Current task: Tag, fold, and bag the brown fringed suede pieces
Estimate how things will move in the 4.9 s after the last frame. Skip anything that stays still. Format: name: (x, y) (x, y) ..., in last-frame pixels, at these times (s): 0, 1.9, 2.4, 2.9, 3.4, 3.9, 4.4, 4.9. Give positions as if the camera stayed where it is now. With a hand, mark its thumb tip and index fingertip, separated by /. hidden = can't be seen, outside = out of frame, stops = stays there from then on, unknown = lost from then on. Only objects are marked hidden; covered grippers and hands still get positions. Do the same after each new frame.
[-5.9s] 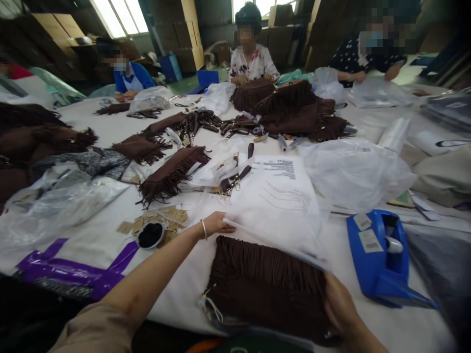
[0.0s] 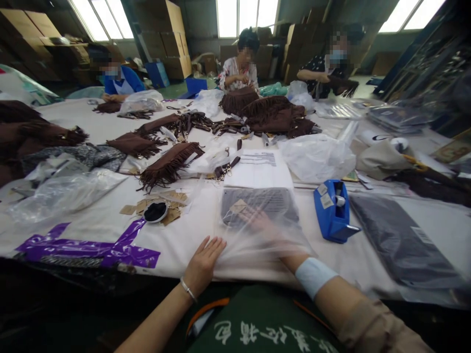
brown fringed suede pouch: (261, 208) (257, 232) stops
clear printed plastic bag: (259, 227) (257, 212) (256, 227) (260, 226) (260, 232) (260, 232) (260, 234) (254, 237)
right hand: (247, 223)/(240, 216) (350, 166)/(348, 165) (294, 273)/(278, 272) (271, 227)/(268, 210) (283, 261)/(272, 244) (306, 271)/(290, 257) (313, 272)/(299, 257) (299, 243)/(299, 251)

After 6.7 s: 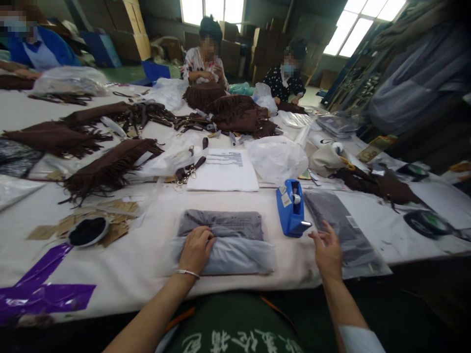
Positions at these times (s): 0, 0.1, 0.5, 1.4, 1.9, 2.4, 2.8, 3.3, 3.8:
clear printed plastic bag: (223, 244) (222, 246) (220, 246) (220, 245) (219, 247) (217, 253) stops
left hand: (213, 240)/(213, 241) (212, 240)/(212, 241) (212, 241)/(212, 241) (211, 241)/(211, 242) (210, 242)/(211, 243) (220, 265)/(224, 256) (231, 267)/(231, 259) (210, 270)/(208, 276) (218, 285)/(215, 290)
right hand: (316, 236)/(325, 227) (317, 234)/(322, 225) (237, 243)/(223, 223) (240, 244)/(247, 237) (237, 218)/(247, 220) (237, 252)/(231, 237) (241, 257)/(234, 240) unknown

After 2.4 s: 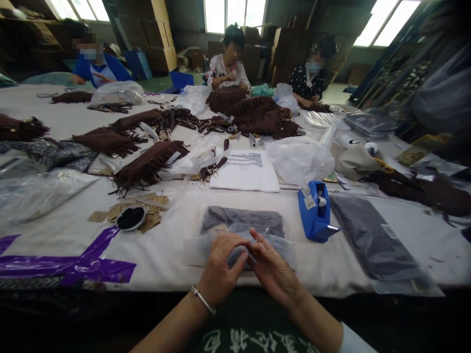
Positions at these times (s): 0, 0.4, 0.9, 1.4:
left hand: (246, 254)/(250, 246) (256, 257)/(256, 250) (239, 256)/(235, 263) (245, 272)/(243, 275)

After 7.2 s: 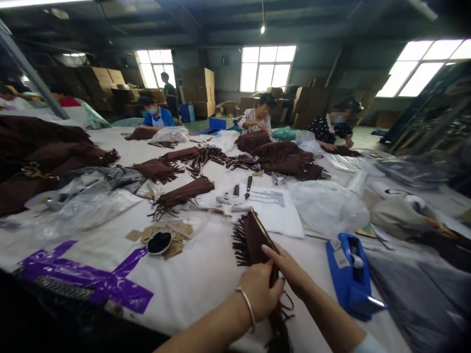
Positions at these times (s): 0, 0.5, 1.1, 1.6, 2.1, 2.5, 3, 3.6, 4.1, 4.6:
brown fringed suede pouch: (261, 260) (291, 256) (270, 279) (271, 285) stops
left hand: (280, 278)/(277, 270) (269, 253)/(265, 234) (213, 281)/(215, 275) (210, 271)/(214, 270) (206, 261)/(209, 249) (194, 271)/(196, 269) (235, 274)/(240, 268) (214, 236)/(213, 226) outside/(215, 352) (237, 333)/(242, 317)

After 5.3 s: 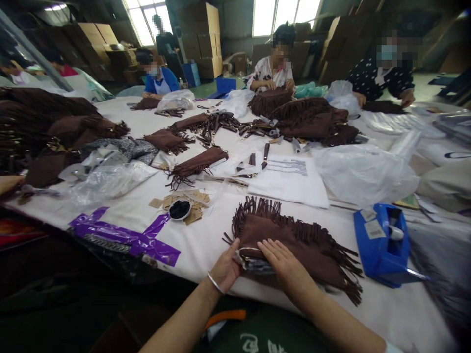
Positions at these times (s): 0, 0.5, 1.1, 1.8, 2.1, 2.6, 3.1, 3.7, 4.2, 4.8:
brown fringed suede pouch: (291, 248) (285, 255) (290, 250) (289, 251) (296, 252) (292, 251) (291, 251) (293, 251) (278, 249) (283, 250)
left hand: (239, 241)/(250, 241) (237, 223)/(239, 219) (266, 248)/(268, 230) (300, 288)/(322, 273) (301, 282)/(326, 278) (294, 286)/(321, 284) (293, 277)/(321, 273) (297, 279)/(328, 275) (252, 232)/(251, 224) (253, 207)/(258, 217)
right hand: (278, 261)/(259, 245) (278, 280)/(255, 261) (297, 230)/(292, 217) (380, 309)/(360, 294) (379, 303)/(359, 307) (342, 262)/(345, 244) (381, 312)/(355, 308) (372, 256)/(337, 243) (306, 265)/(305, 241) (317, 217)/(308, 225)

